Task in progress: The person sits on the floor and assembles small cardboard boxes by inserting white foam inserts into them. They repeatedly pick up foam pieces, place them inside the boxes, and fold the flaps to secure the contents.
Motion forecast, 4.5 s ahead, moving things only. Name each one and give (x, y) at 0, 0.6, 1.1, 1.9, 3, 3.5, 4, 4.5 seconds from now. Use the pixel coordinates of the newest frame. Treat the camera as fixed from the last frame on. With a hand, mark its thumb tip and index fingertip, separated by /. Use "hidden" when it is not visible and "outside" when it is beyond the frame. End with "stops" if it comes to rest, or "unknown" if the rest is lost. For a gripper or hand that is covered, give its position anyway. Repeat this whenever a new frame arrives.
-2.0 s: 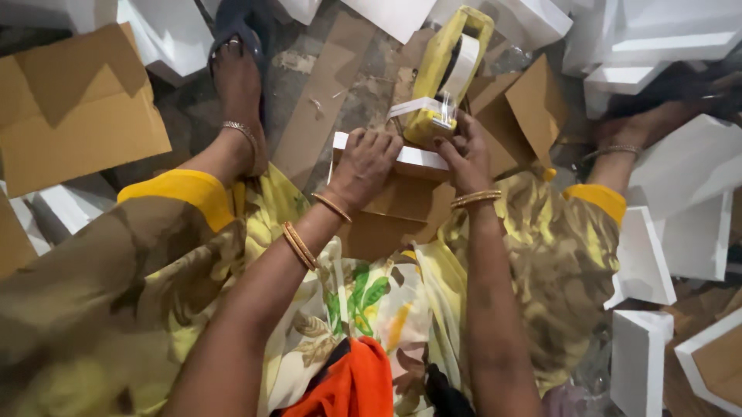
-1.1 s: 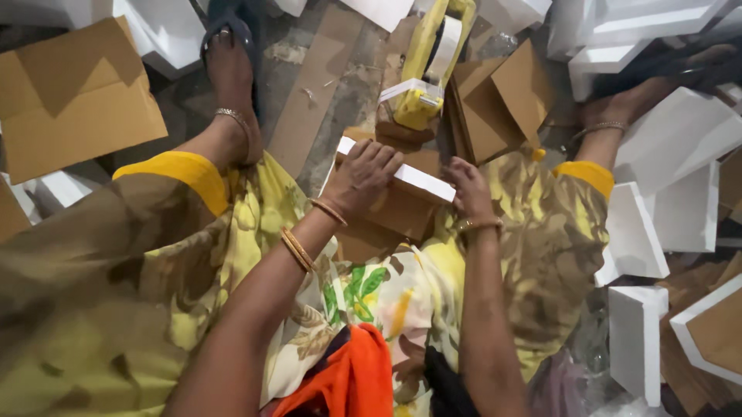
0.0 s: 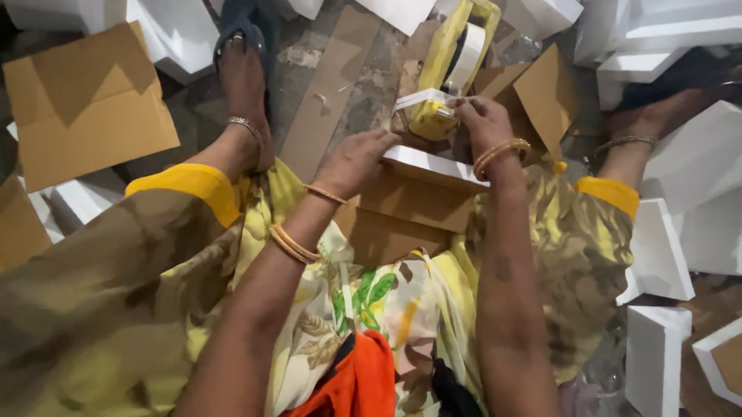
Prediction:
white foam corner with cardboard covering: (427, 185) (450, 188) (447, 185) (431, 191) (433, 203) (442, 201) (437, 199) (474, 160)
left hand: (382, 162)/(397, 140) (400, 166)/(417, 142) (417, 173)/(411, 144) (388, 163)/(410, 135) (398, 188)/(403, 165) (416, 198)/(422, 151) (385, 189)/(401, 152) (448, 181)/(435, 128)
right hand: (464, 104)/(457, 107) (408, 186)/(406, 179) (406, 186)/(400, 185) (425, 142)/(458, 98) (445, 157)/(455, 151) (451, 212)/(454, 181) (451, 215)/(452, 182) (451, 210)/(463, 187)

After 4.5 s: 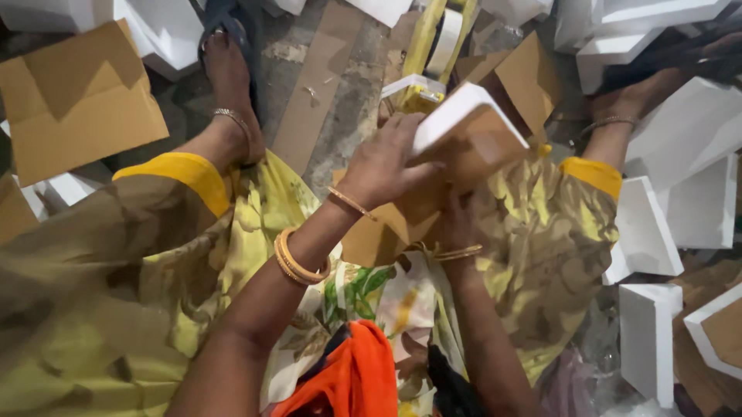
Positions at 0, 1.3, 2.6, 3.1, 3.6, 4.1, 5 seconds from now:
white foam corner with cardboard covering: (461, 145) (381, 164) (377, 153) (380, 150) (379, 149) (379, 151) (386, 174)
left hand: (434, 166)/(419, 113) (384, 150)/(392, 132) (375, 144)/(386, 116) (381, 141)/(388, 121) (389, 152)/(387, 120) (379, 141)/(388, 117) (389, 164)/(401, 143)
right hand: (442, 197)/(452, 173) (449, 161)/(455, 138) (448, 107)/(446, 109) (422, 163)/(428, 165) (440, 152)/(452, 120) (433, 126)/(455, 93) (436, 154)/(457, 121)

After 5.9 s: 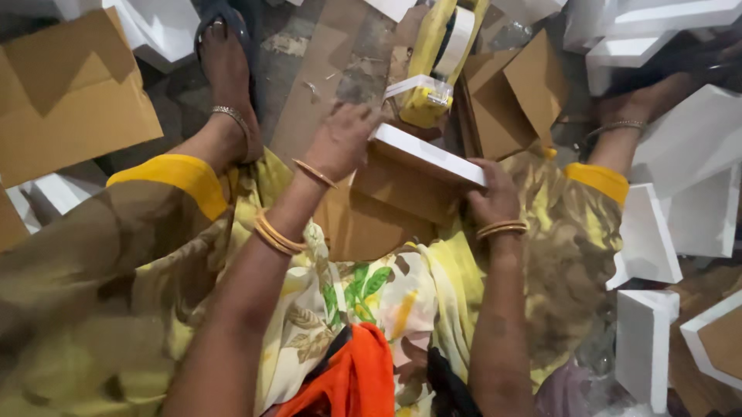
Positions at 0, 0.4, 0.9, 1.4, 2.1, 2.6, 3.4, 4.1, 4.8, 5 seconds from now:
white foam corner with cardboard covering: (420, 174) (424, 172) (426, 177) (440, 166) (443, 165) (432, 167) (435, 196) (430, 191) (430, 183) (420, 178)
left hand: (364, 143)/(383, 119) (376, 150)/(375, 112) (374, 153)/(389, 125) (385, 146)/(395, 121) (410, 151)/(399, 125) (392, 157)/(397, 119) (386, 174)/(401, 157) (392, 172)/(403, 147) (394, 177)/(391, 127) (388, 156)/(378, 126)
right hand: (471, 192)/(471, 163) (477, 189)/(477, 160) (487, 119)/(485, 103) (412, 169)/(412, 164) (404, 169)/(404, 162) (432, 130)/(455, 97) (417, 158)/(441, 109) (447, 201)/(447, 164) (446, 197)/(447, 163) (471, 194)/(466, 161)

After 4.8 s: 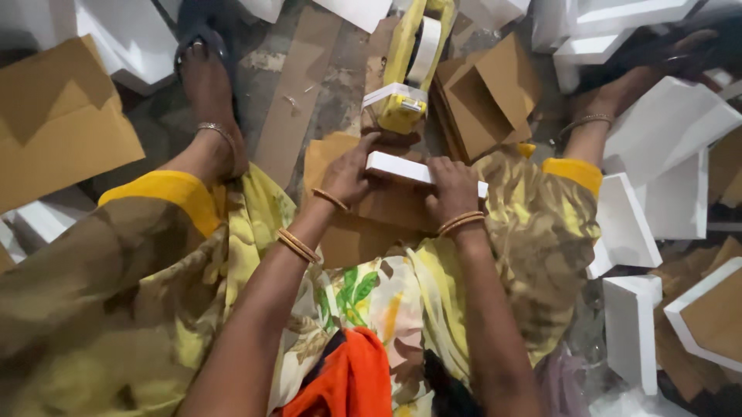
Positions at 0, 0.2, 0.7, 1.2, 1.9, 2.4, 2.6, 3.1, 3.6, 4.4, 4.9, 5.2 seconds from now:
white foam corner with cardboard covering: (415, 185) (406, 181) (505, 106) hidden hidden hidden hidden hidden hidden hidden hidden hidden
white L-shaped foam insert: hidden hidden hidden hidden (492, 0) (492, 0) (486, 4) (550, 64) (524, 130) (343, 205) (346, 213) (351, 215)
brown cardboard sheet: (359, 229) (359, 229) (359, 229) (359, 229) (359, 229) (359, 229) (359, 229) (359, 229) (362, 215) (345, 150) (347, 171) (366, 181)
left hand: (381, 182)/(374, 135) (372, 163)/(361, 136) (366, 193)/(364, 164) (367, 197)/(365, 156) (370, 193)/(368, 151) (369, 195)/(368, 159) (371, 193)/(367, 151) (356, 178)/(359, 151) (347, 186)/(339, 180) (331, 141)/(333, 130) (366, 173)/(341, 129) (372, 194)/(352, 139)
right hand: (431, 197)/(429, 165) (455, 192)/(447, 161) (510, 149)/(512, 140) (426, 109)/(444, 84) (484, 30)/outside (481, 83)/(493, 55) (467, 76)/(476, 58) (541, 108)/(568, 77) (491, 199)/(550, 171) (388, 248)/(379, 236) (377, 247)/(359, 214) (370, 249)/(361, 209)

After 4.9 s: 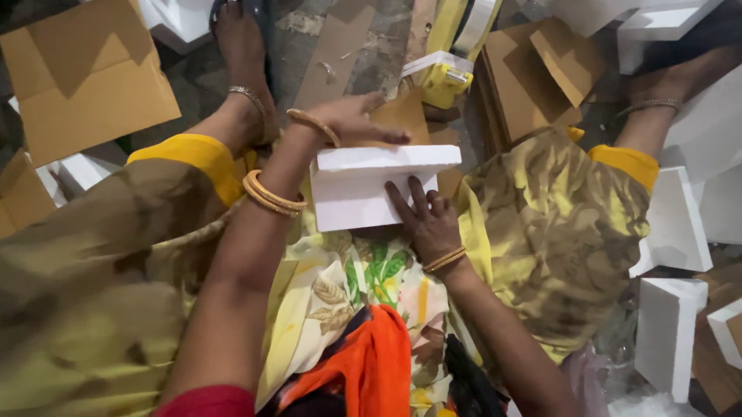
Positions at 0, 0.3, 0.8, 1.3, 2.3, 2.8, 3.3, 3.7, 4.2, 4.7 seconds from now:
white L-shaped foam insert: (377, 183) (383, 184) (388, 189) (394, 183) (405, 163) (400, 150) (401, 145) (401, 151) (404, 146) (407, 139)
brown cardboard sheet: (397, 123) (404, 124) (400, 130) (408, 125) (424, 130) (404, 115) (410, 109) (389, 109) hidden hidden
left hand: (402, 142)/(378, 95) (408, 163)/(390, 105) (378, 140)/(389, 111) (409, 126)/(399, 98) (388, 147)/(386, 116) (384, 141)/(368, 103) (372, 139)/(356, 112) (371, 140)/(355, 117) (397, 138)/(397, 107) (412, 137)/(407, 110)
right hand: (405, 221)/(390, 185) (398, 223)/(394, 179) (419, 229)/(407, 184) (414, 223)/(413, 178) (438, 168)/(460, 149) (455, 137)/(460, 115) (431, 152)/(446, 136) (431, 156)/(457, 138) (428, 151)/(447, 138) (510, 133)/(507, 115)

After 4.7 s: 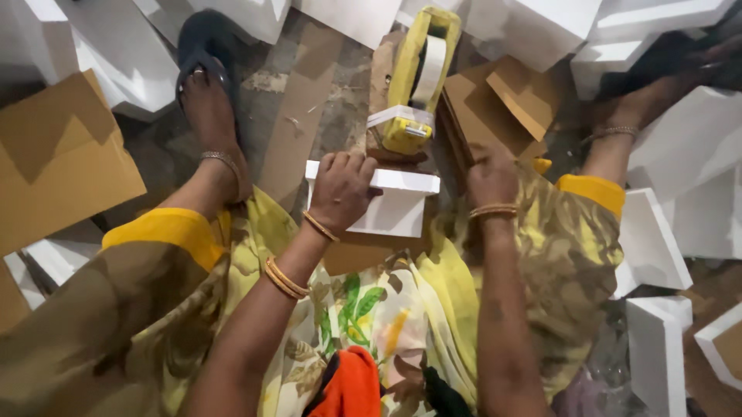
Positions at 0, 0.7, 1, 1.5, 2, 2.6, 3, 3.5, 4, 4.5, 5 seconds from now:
white L-shaped foam insert: (377, 195) (369, 199) (373, 181) (370, 181) (375, 193) (375, 178) (373, 173) (375, 172) stops
creased brown cardboard sheet: (519, 100) (429, 198) (395, 238) (386, 236) (374, 255) (364, 230) (371, 216) (376, 204) (379, 198) (380, 208) (385, 206)
left hand: (382, 191)/(373, 167) (378, 189)/(371, 152) (367, 175)/(362, 145) (376, 186)/(365, 168) (374, 193)/(362, 145) (379, 211)/(368, 140) (364, 196)/(368, 150) (362, 193)/(364, 146) (371, 196)/(366, 145) (369, 185)/(368, 158) (380, 188)/(374, 166)
right hand: (479, 169)/(474, 152) (387, 264)/(397, 239) (374, 274)/(362, 241) (405, 222)/(433, 163) (417, 246)/(436, 215) (397, 224)/(413, 193) (400, 209)/(418, 181) (374, 252)/(362, 212) (377, 226)/(371, 204) (406, 214)/(419, 199) (416, 192)/(434, 163)

